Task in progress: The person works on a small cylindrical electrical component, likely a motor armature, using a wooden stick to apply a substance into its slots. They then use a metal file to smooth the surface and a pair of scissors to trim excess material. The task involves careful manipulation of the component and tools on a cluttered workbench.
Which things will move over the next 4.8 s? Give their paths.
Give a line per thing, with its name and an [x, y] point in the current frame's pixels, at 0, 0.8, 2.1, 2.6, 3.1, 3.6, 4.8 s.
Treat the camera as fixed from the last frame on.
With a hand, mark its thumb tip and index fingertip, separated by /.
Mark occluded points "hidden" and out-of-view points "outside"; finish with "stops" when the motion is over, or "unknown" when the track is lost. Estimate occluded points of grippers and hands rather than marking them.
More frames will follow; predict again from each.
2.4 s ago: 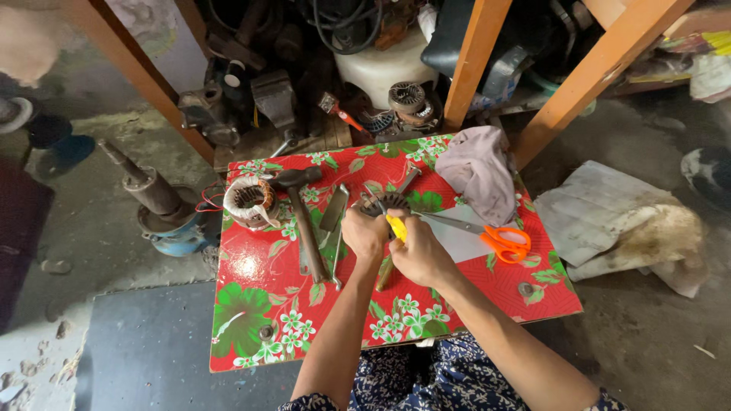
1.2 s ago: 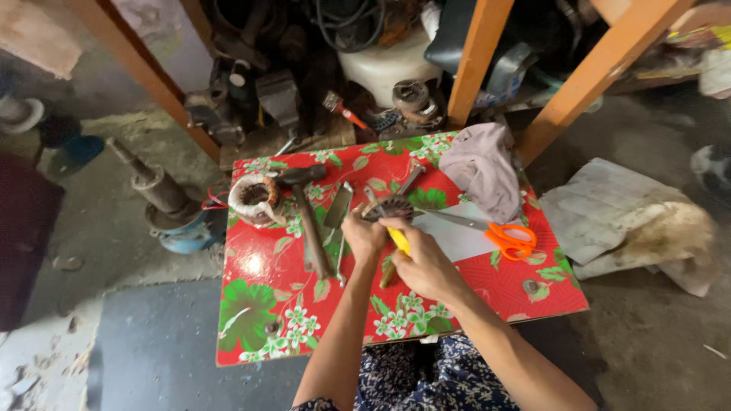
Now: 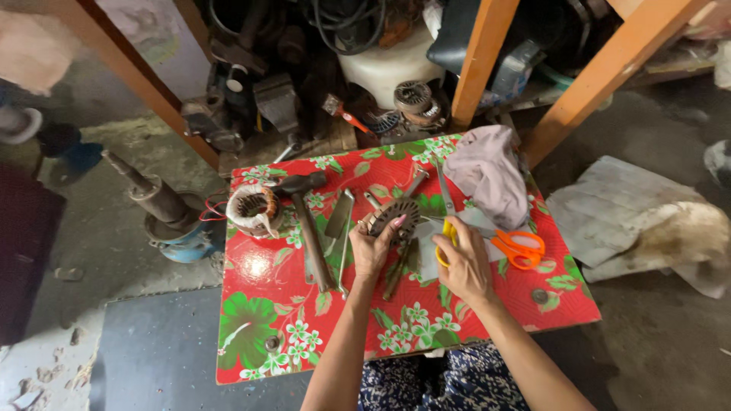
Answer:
thin metal file with wooden handle: [397, 271] [397, 271] [415, 248] [421, 259] [442, 246] [426, 244] [399, 231]
right hand: [440, 257]/[437, 238] [428, 259]/[440, 240] [394, 292]/[408, 261] [415, 269]/[421, 260] [444, 256]/[447, 246] [437, 258]/[438, 243] [408, 245]/[409, 230]

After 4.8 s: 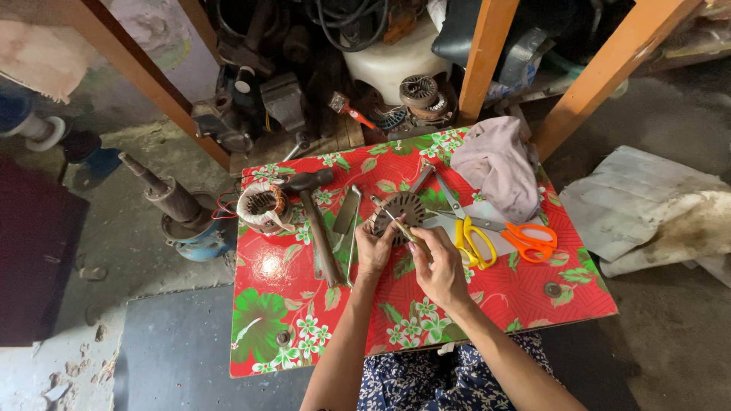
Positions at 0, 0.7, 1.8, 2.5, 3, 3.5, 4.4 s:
left hand: [400, 219]/[400, 213] [399, 219]/[400, 213] [399, 220]/[398, 213] [372, 223]/[382, 216] [401, 235]/[401, 221] [404, 226]/[402, 216] [405, 225]/[402, 216]

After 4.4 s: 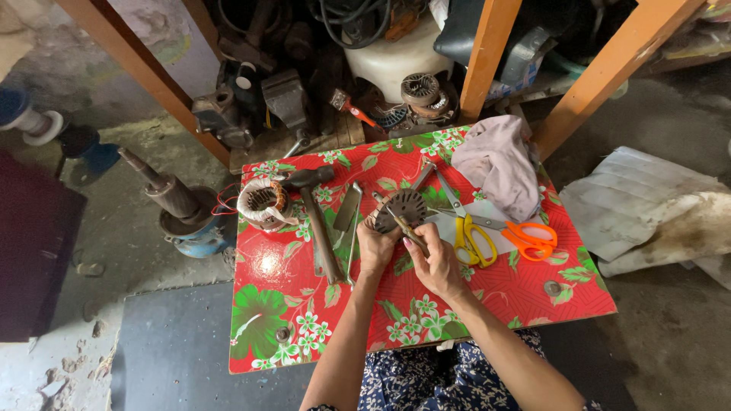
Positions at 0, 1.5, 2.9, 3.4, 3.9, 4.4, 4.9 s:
right hand: [407, 240]/[418, 237] [409, 240]/[403, 225] stops

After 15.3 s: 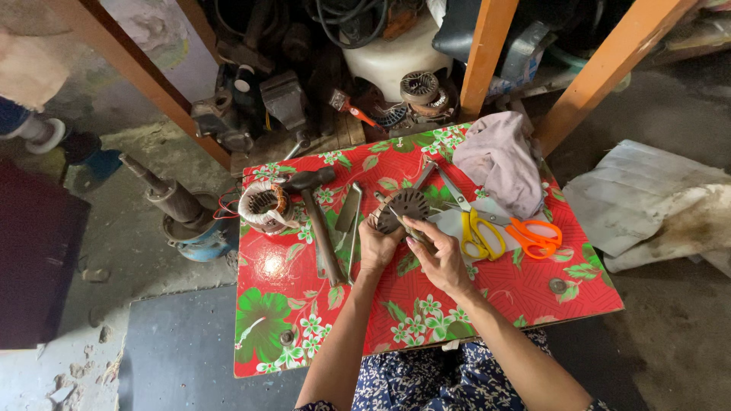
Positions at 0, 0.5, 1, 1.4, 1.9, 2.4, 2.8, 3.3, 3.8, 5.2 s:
round slotted metal motor armature: [402, 211] [403, 210] [402, 211] [402, 211] [403, 212] [404, 213] [402, 214] [403, 214] [404, 213] [424, 222]
thin metal file with wooden handle: [409, 228] [409, 229] [407, 229] [409, 230] [409, 230] [409, 231] [407, 231] [412, 231] [416, 230] [437, 230]
left hand: [407, 224]/[405, 209] [406, 224]/[405, 210] [405, 224]/[404, 210] [405, 225]/[404, 212] [404, 225]/[405, 211] [406, 224]/[406, 212] [405, 227]/[405, 211] [406, 228]/[405, 212] [406, 227]/[405, 214] [401, 242]/[388, 215]
right hand: [410, 241]/[406, 219] [410, 241]/[407, 218] [408, 241]/[403, 221] [410, 243]/[406, 220] [408, 241]/[405, 220] [410, 242]/[406, 221] [407, 245]/[404, 223] [413, 245]/[407, 223] [420, 248]/[414, 225] [435, 230]/[437, 219]

